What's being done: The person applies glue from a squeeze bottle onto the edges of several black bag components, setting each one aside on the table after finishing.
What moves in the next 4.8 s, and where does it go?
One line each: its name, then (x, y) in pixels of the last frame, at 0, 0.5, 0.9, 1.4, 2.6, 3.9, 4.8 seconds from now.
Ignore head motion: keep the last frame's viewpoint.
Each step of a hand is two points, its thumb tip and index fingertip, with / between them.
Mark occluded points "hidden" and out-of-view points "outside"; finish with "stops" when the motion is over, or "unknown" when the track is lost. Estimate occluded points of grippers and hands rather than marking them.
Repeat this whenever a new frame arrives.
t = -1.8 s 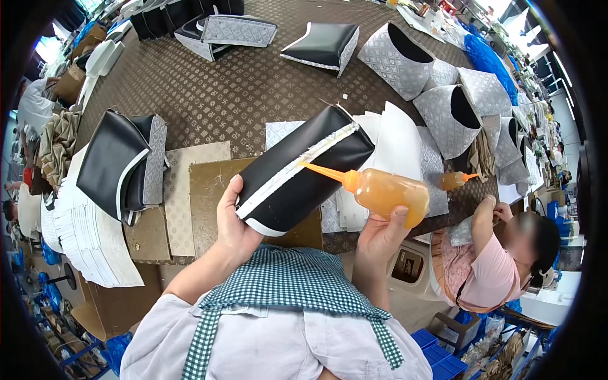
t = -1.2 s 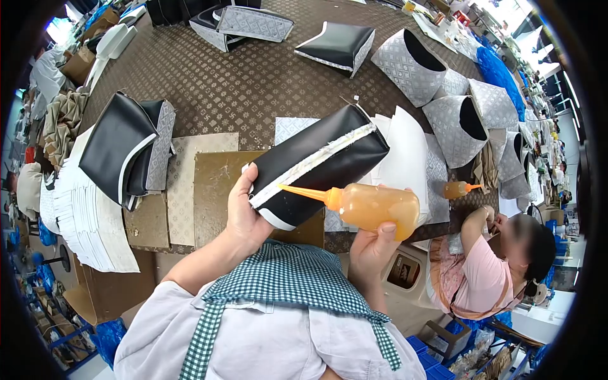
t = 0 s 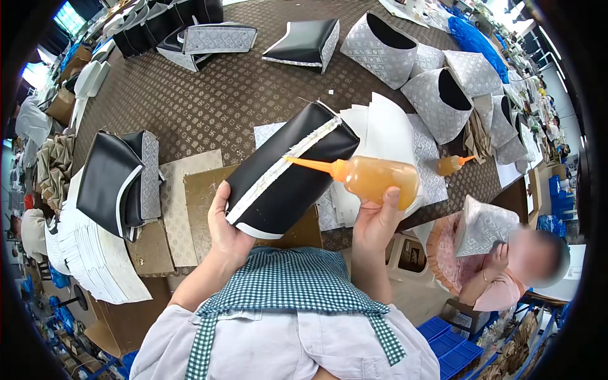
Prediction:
orange glue squeeze bottle: (378, 181) (355, 196) (406, 195) (417, 201) (403, 179) (376, 209) (407, 191)
black bag piece with white trim: (291, 171) (293, 169) (231, 137) (270, 164) (285, 187) stops
left hand: (223, 184)/(247, 175) (224, 183)/(249, 175) (265, 193)/(257, 175) (206, 141)/(222, 136) (226, 205)/(250, 195) stops
right hand: (395, 189)/(395, 168) (375, 203)/(375, 177) (425, 206)/(418, 186) (438, 216)/(431, 192) (418, 183)/(421, 169) (392, 223)/(398, 191) (420, 202)/(422, 181)

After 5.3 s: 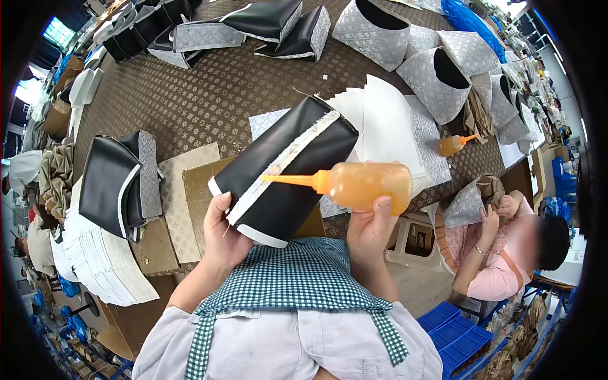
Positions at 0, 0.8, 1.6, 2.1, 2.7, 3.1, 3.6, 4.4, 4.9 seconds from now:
orange glue squeeze bottle: (367, 186) (398, 162) (403, 162) (384, 152) (378, 118) (390, 120) (391, 129) (425, 193) (406, 148)
black bag piece with white trim: (284, 170) (279, 174) (101, 111) (103, 182) (97, 183) stops
black bag piece with white trim: (265, 20) (265, 20) (265, 20) (265, 20) (265, 20) (267, 19) (253, 63) (295, 136) (262, 167)
left hand: (225, 195)/(248, 181) (219, 196)/(246, 181) (44, 160)/(47, 150) (106, 221)/(107, 223) (180, 91)/(172, 74) (235, 19)/(228, 17) (243, 100)/(237, 95) (241, 115)/(249, 114) (195, 195)/(222, 179)
right hand: (388, 197)/(391, 164) (414, 172)/(416, 155) (419, 166)/(403, 146) (405, 162)/(393, 143) (398, 122)/(387, 109) (406, 118)/(404, 116) (415, 133)/(405, 123) (448, 211)/(442, 178) (422, 161)/(426, 141)

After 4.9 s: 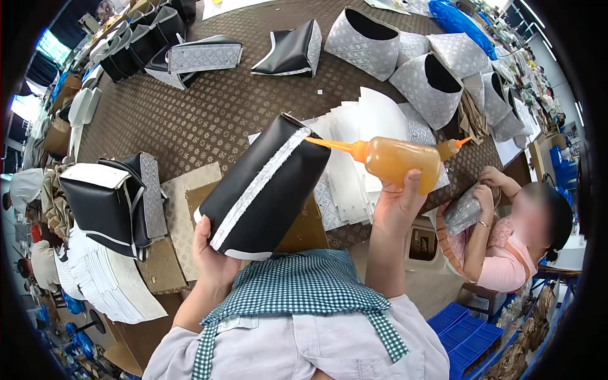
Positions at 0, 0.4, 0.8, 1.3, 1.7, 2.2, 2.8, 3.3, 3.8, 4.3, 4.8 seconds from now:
orange glue squeeze bottle: (401, 161) (383, 148) (375, 149) (367, 162) (351, 184) (343, 198) (342, 199) (373, 160) (348, 179) (353, 168) (384, 174)
black bag piece with white trim: (265, 188) (259, 192) (258, 196) (259, 196) (263, 193) (262, 188) (262, 188) (260, 189) (259, 188) (258, 187) (236, 144)
left hand: (203, 217)/(227, 201) (203, 228)/(224, 211) (207, 235)/(227, 218) (209, 234)/(230, 217) (210, 231)/(232, 214) (211, 221)/(233, 205) (214, 221)/(235, 205) (212, 223)/(233, 206) (211, 222)/(231, 205) (210, 222)/(231, 204) (257, 206)/(251, 210)
right hand: (416, 173)/(420, 153) (395, 152)/(409, 137) (387, 149)/(397, 136) (383, 164)/(383, 147) (368, 188)/(369, 162) (360, 205)/(367, 171) (362, 207)/(364, 170) (388, 163)/(384, 146) (366, 183)/(366, 158) (370, 172)/(370, 152) (404, 180)/(395, 162)

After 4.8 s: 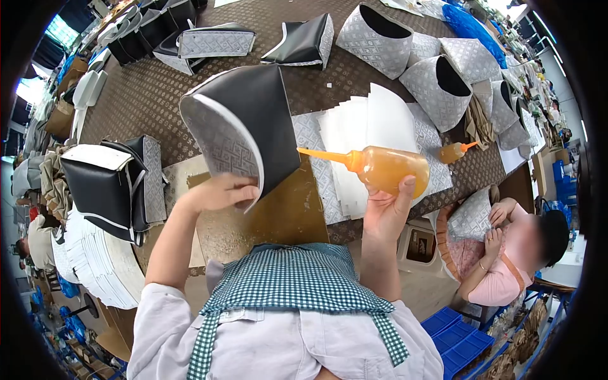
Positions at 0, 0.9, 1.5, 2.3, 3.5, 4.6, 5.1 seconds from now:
orange glue squeeze bottle: (392, 170) (422, 173) (416, 160) (382, 186) (401, 166) (390, 167) (401, 153)
black bag piece with white trim: (243, 130) (290, 170) (293, 172) (297, 167) (295, 162) (304, 153) (138, 77)
left hand: (261, 194)/(254, 198) (227, 192)/(249, 183) (234, 193)/(257, 184) (235, 189)/(258, 181) (231, 183)/(257, 177) (240, 158)/(254, 150) (99, 65)/(107, 66)
right hand: (412, 177)/(403, 159) (439, 185)/(437, 163) (427, 164)/(438, 153) (399, 194)/(402, 168) (416, 174)/(415, 156) (412, 178)/(403, 155) (420, 164)/(409, 146)

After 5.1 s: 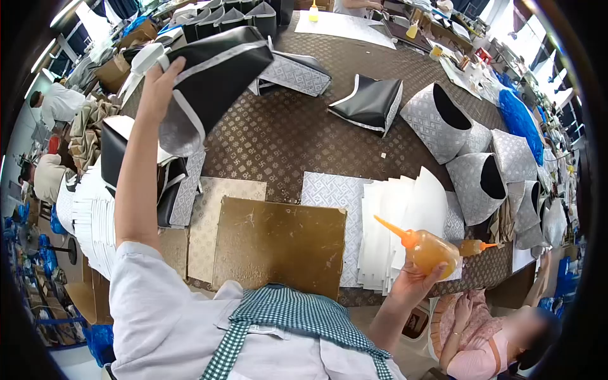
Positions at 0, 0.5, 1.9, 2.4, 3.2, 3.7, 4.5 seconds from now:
orange glue squeeze bottle: (433, 253) (417, 203) (409, 201) (424, 240) (440, 279) (446, 280) (440, 270)
black bag piece with white trim: (211, 81) (193, 105) stops
black bag piece with white trim: (295, 72) (295, 72) (279, 109) (252, 193) (320, 217) (337, 248) (336, 244)
left hand: (180, 57)/(187, 61) (250, 79)/(238, 65) (265, 120)/(258, 121) (284, 230)/(282, 227) (252, 205)/(277, 205) (280, 254)/(304, 250) (280, 250)/(303, 247)
right hand: (446, 267)/(441, 247) (432, 207)/(424, 197) (427, 203)/(420, 193) (444, 250)/(436, 225) (456, 297)/(456, 268) (454, 292)/(464, 279) (450, 279)/(455, 265)

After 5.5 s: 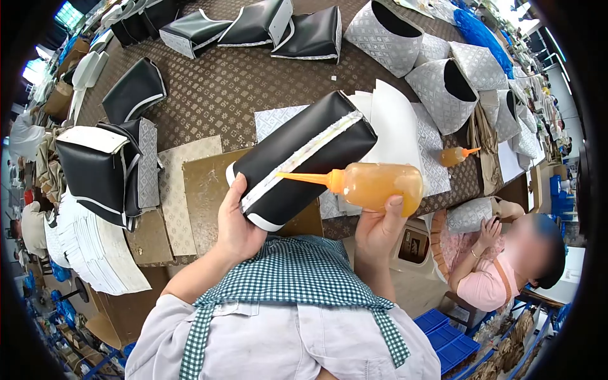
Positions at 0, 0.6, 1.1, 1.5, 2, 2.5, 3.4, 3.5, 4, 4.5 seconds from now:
orange glue squeeze bottle: (380, 187) (378, 185) (423, 158) (397, 165) (376, 176) (363, 179) (405, 171) (408, 173) (414, 175) (407, 137)
black bag piece with white trim: (302, 160) (303, 156) (298, 156) (300, 155) (298, 154) (297, 152) (249, 124) (239, 115) (261, 131) (267, 151)
left hand: (240, 175)/(266, 167) (241, 170)/(269, 162) (234, 172)/(260, 161) (236, 170)/(261, 162) (233, 171)/(257, 161) (230, 170)/(256, 161) (212, 135)/(229, 117) (260, 178)/(248, 168) (185, 127)/(203, 116) (196, 174)/(233, 163)
right hand: (399, 196)/(401, 167) (397, 195)/(403, 165) (440, 166)/(436, 153) (416, 170)/(412, 154) (393, 182)/(391, 161) (388, 183)/(380, 158) (426, 184)/(417, 160) (428, 185)/(420, 163) (437, 189)/(427, 166) (423, 144)/(427, 131)

